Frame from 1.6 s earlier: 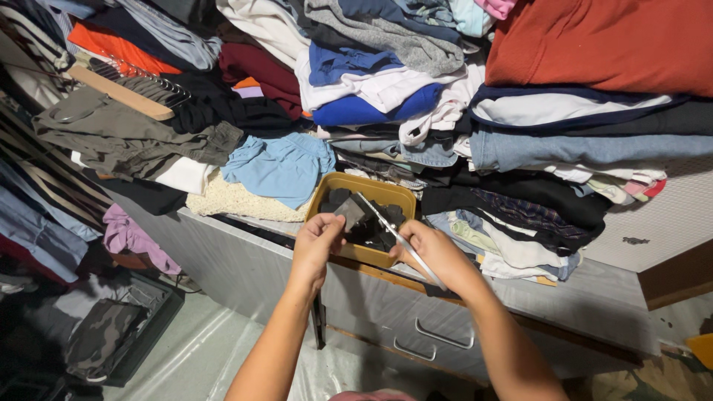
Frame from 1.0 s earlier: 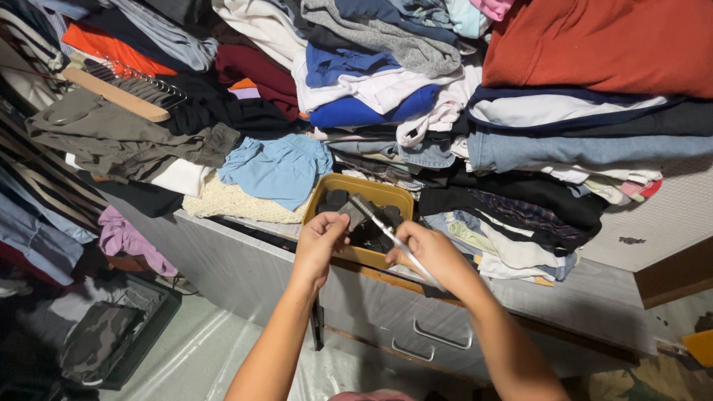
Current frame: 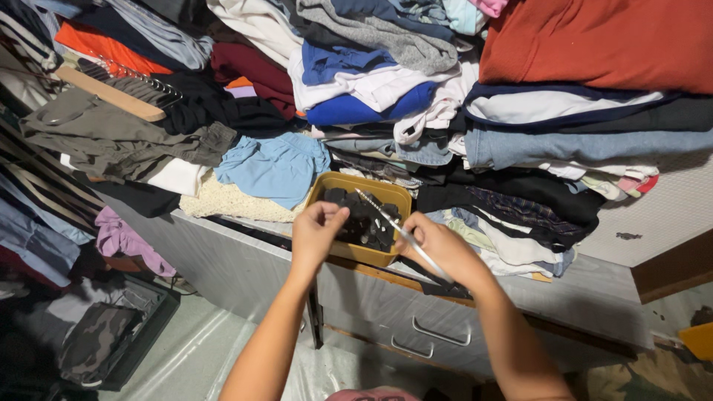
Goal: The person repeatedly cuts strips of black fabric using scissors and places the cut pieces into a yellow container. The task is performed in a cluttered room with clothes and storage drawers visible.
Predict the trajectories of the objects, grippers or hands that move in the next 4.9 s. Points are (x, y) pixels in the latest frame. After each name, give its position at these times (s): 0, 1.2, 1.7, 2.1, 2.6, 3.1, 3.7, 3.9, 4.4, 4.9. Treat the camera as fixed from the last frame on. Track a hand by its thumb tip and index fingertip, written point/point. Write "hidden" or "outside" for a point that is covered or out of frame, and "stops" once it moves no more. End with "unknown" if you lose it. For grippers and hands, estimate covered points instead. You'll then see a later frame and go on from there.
silver metal scissors: (403, 234) (456, 235) (469, 233) (475, 228) (439, 214) (409, 202) (368, 206) (347, 214) (256, 265) (228, 262)
long black fabric strip: hidden (430, 246) (435, 245) (416, 220) (386, 220) (350, 228) (309, 238) (285, 246) (239, 304) (231, 302)
left hand: (346, 211)/(342, 212) (432, 285)/(441, 277) (435, 274)/(448, 263) (399, 234)/(399, 224) (354, 224)/(356, 212) (301, 233)/(308, 232) (259, 246)/(264, 244) (235, 255)/(247, 250) (216, 291)/(170, 250) (206, 292)/(166, 267)
right hand: (394, 250)/(406, 238) (441, 257)/(462, 227) (453, 253)/(473, 227) (457, 252)/(483, 221) (422, 232)/(432, 212) (393, 229)/(397, 201) (355, 232)/(353, 207) (338, 240)/(334, 214) (251, 289)/(250, 260) (220, 290)/(220, 265)

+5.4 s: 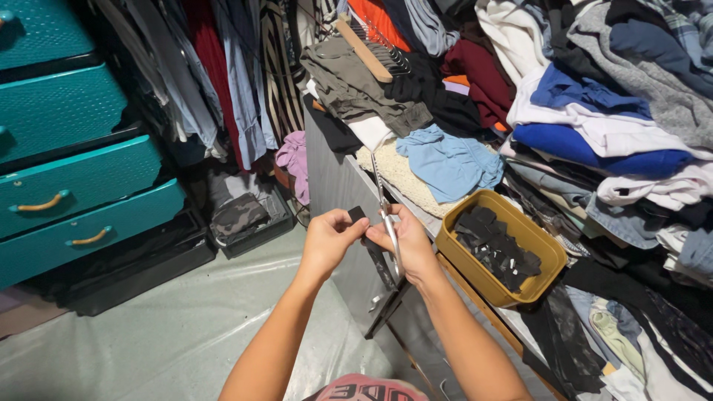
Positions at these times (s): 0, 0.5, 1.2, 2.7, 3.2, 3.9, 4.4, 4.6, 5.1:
silver metal scissors: (384, 215) (387, 217) (383, 227) (407, 269) (404, 272) (408, 273) stops
long black fabric strip: (373, 247) (369, 239) (344, 215) (350, 191) (340, 190) (360, 213) (358, 219) stops
left hand: (365, 222)/(360, 230) (358, 212)/(350, 225) (360, 221)/(357, 225) (364, 202)/(373, 204) (350, 199)/(358, 202) (370, 225)/(372, 228) (371, 234)/(370, 236) stops
right hand: (370, 231)/(378, 212) (370, 234)/(378, 214) (371, 242)/(384, 222) (418, 267)/(390, 272) (429, 276)/(388, 282) (409, 290)/(401, 282) (429, 268)/(402, 281) (429, 265)/(402, 280) (430, 274)/(397, 278)

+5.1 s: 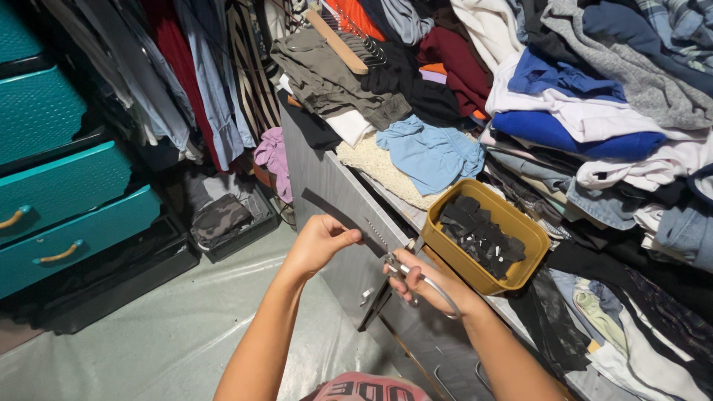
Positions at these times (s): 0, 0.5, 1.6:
left hand: (359, 235)/(360, 236) (346, 214)/(351, 214) (335, 205)/(334, 211)

